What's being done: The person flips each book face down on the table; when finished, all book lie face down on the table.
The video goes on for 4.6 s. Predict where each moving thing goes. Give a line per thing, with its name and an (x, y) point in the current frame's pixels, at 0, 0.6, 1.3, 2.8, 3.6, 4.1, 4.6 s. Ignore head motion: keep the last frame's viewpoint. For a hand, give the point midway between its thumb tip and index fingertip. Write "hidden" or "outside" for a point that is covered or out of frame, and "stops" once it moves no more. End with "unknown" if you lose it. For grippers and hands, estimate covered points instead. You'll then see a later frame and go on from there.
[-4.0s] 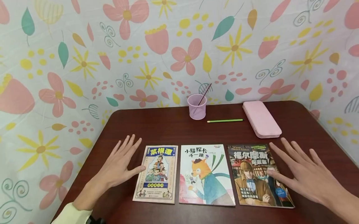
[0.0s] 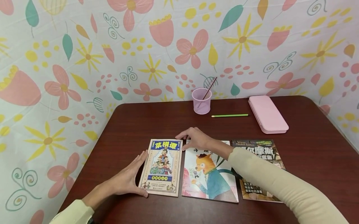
small beige book with blue title banner: (162, 166) (162, 166) (162, 164) (161, 150) (156, 140) (158, 144) (163, 149)
left hand: (155, 172) (154, 164) (153, 158) (154, 166) (143, 151) (147, 156) (155, 163)
right hand: (184, 144) (184, 143) (183, 143) (184, 128) (185, 124) (185, 128) (184, 130)

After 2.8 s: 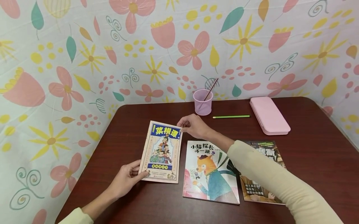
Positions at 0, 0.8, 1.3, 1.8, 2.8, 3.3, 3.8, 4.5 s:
small beige book with blue title banner: (162, 151) (158, 141) (159, 144) (164, 149) (166, 153) (168, 154) (168, 155) (168, 157)
left hand: (155, 167) (144, 152) (148, 156) (156, 163) (166, 173) (168, 176) (170, 178) (172, 180)
right hand: (185, 129) (186, 125) (186, 128) (185, 130) (185, 137) (187, 143) (188, 144) (189, 145)

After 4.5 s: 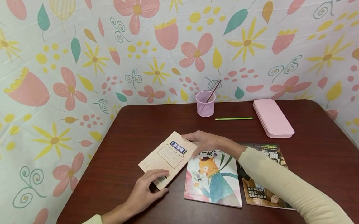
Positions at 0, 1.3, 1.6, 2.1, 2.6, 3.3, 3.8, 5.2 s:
left hand: (174, 182) (156, 162) (156, 164) (157, 166) (158, 169) (159, 171) (159, 172) (156, 162)

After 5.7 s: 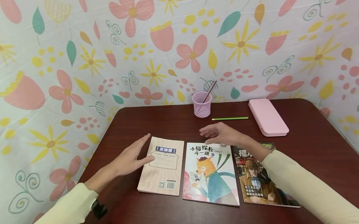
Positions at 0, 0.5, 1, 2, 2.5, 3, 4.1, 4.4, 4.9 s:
left hand: (158, 145) (178, 151) (190, 166) (194, 181) (195, 180) (194, 180) (194, 175) stops
right hand: (208, 137) (223, 142) (230, 144) stops

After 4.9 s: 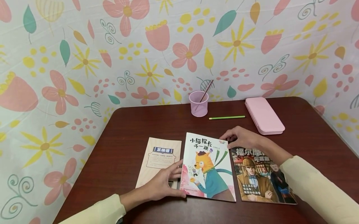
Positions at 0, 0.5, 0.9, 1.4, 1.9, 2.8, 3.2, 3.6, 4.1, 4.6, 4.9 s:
white picture book with orange cat: (208, 166) (208, 162) (207, 156) (205, 144) (203, 135) (202, 135) (204, 139) (206, 142) (207, 152) (208, 157) (208, 158)
left hand: (192, 176) (194, 177) (193, 173) (185, 156) (181, 151) (173, 149) (175, 153) (176, 156) (181, 163) (186, 171) (188, 173)
right hand: (229, 145) (229, 142) (230, 136) (235, 127) (239, 121) (238, 121) (236, 122) (235, 125) (232, 129) (231, 132) (230, 132)

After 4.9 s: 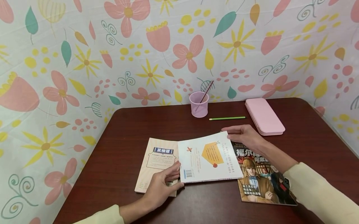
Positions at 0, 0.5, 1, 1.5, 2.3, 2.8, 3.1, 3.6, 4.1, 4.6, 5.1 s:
left hand: (188, 174) (189, 176) (189, 175) (184, 157) (187, 148) (188, 149) (188, 150) (187, 155) (186, 160) (185, 165) (186, 173)
right hand: (231, 133) (229, 136) (229, 137) (229, 137) (236, 160) (237, 163) (238, 161) (236, 157) (235, 151) (232, 148) (229, 145)

